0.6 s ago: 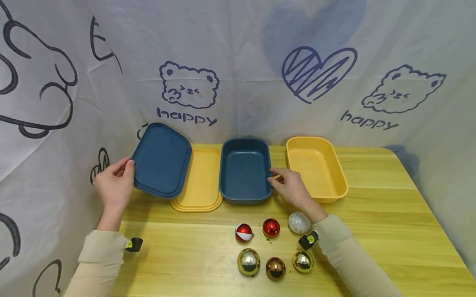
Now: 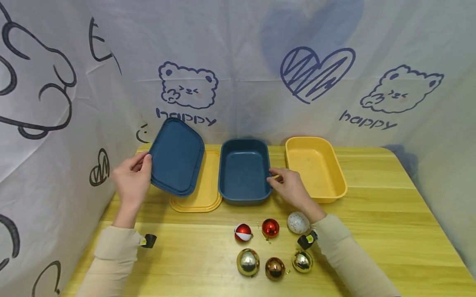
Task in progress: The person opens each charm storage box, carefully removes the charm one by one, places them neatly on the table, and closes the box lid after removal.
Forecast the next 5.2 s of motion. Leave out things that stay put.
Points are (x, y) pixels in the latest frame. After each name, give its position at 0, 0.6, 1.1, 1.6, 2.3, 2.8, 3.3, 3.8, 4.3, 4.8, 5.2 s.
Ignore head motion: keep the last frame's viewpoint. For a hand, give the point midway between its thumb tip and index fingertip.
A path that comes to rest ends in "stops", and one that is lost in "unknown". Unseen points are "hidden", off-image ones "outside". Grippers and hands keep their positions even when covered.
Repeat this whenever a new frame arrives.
blue plastic lid: (176, 157) (188, 156) (196, 155) (199, 158) (200, 158) (201, 160) (202, 158) (205, 158) (206, 153) (211, 153) (218, 152)
left hand: (152, 153) (165, 151) (174, 151) (180, 152) (183, 153) (188, 155) (194, 156) (200, 158) (208, 159) (202, 156) (202, 158)
right hand: (266, 172) (256, 155) (225, 140) (198, 132) (189, 131) (194, 135) (199, 134) (203, 135) (208, 135) (216, 132) (228, 133)

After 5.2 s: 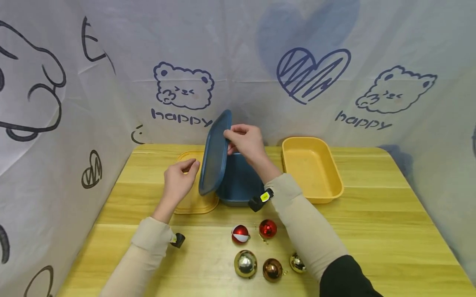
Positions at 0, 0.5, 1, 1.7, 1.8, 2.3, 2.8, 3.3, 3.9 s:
blue plastic lid: (215, 153) (222, 155) (227, 156) (237, 163) (238, 164) (241, 166) stops
left hand: (198, 160) (206, 162) (207, 162) (213, 163) (214, 164) (217, 165) stops
right hand: (224, 134) (235, 137) (244, 138) (259, 147) (260, 149) (262, 154) stops

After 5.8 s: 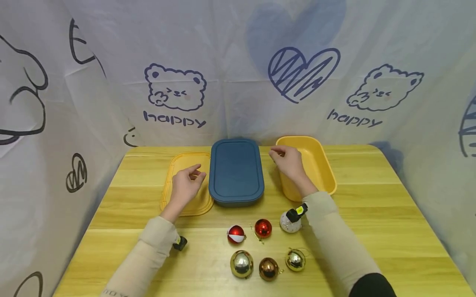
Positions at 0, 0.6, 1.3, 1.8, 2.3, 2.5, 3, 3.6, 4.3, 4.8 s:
yellow plastic lid: (195, 198) (195, 198) (195, 198) (195, 198) (188, 183) (187, 183) (187, 179) (187, 179) (196, 171) (199, 157)
left hand: (204, 168) (176, 176) (165, 184) (166, 187) (164, 186) (164, 184) (166, 180) (164, 170) (168, 157) (169, 144)
right hand: (268, 150) (305, 151) (324, 160) stops

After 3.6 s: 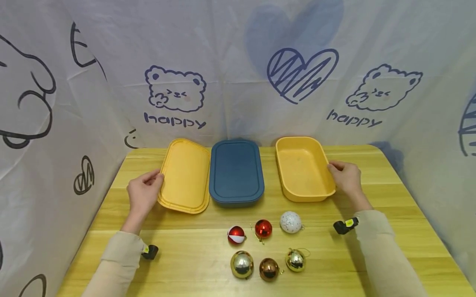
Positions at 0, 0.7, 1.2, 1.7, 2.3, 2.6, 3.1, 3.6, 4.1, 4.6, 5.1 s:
yellow plastic lid: (185, 176) (192, 166) (194, 152) (205, 147) (229, 141) (244, 140) (261, 146) (273, 150) (281, 153) stops
left hand: (164, 171) (168, 158) (170, 145) (180, 133) (207, 128) (224, 127) (245, 132) (259, 134) (266, 137) (268, 138) (270, 140)
right hand: (322, 162) (322, 161) (323, 161) (323, 161) (323, 162) (322, 161) (323, 162) (321, 148) (291, 127) (270, 123) (271, 124)

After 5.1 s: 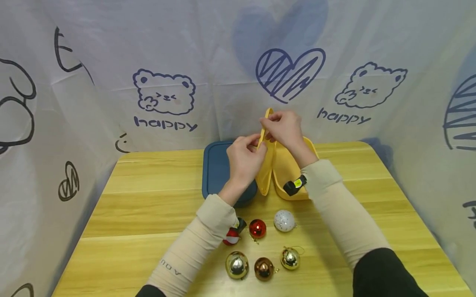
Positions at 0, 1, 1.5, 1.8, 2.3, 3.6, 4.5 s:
yellow plastic lid: (268, 153) (273, 151) (274, 153) (278, 154) (290, 156) (298, 163) hidden
left hand: (260, 139) (269, 145) (264, 151) (265, 154) (265, 158) (271, 158) unknown
right hand: (261, 124) (271, 124) (274, 125) (279, 124) (300, 128) (313, 148) unknown

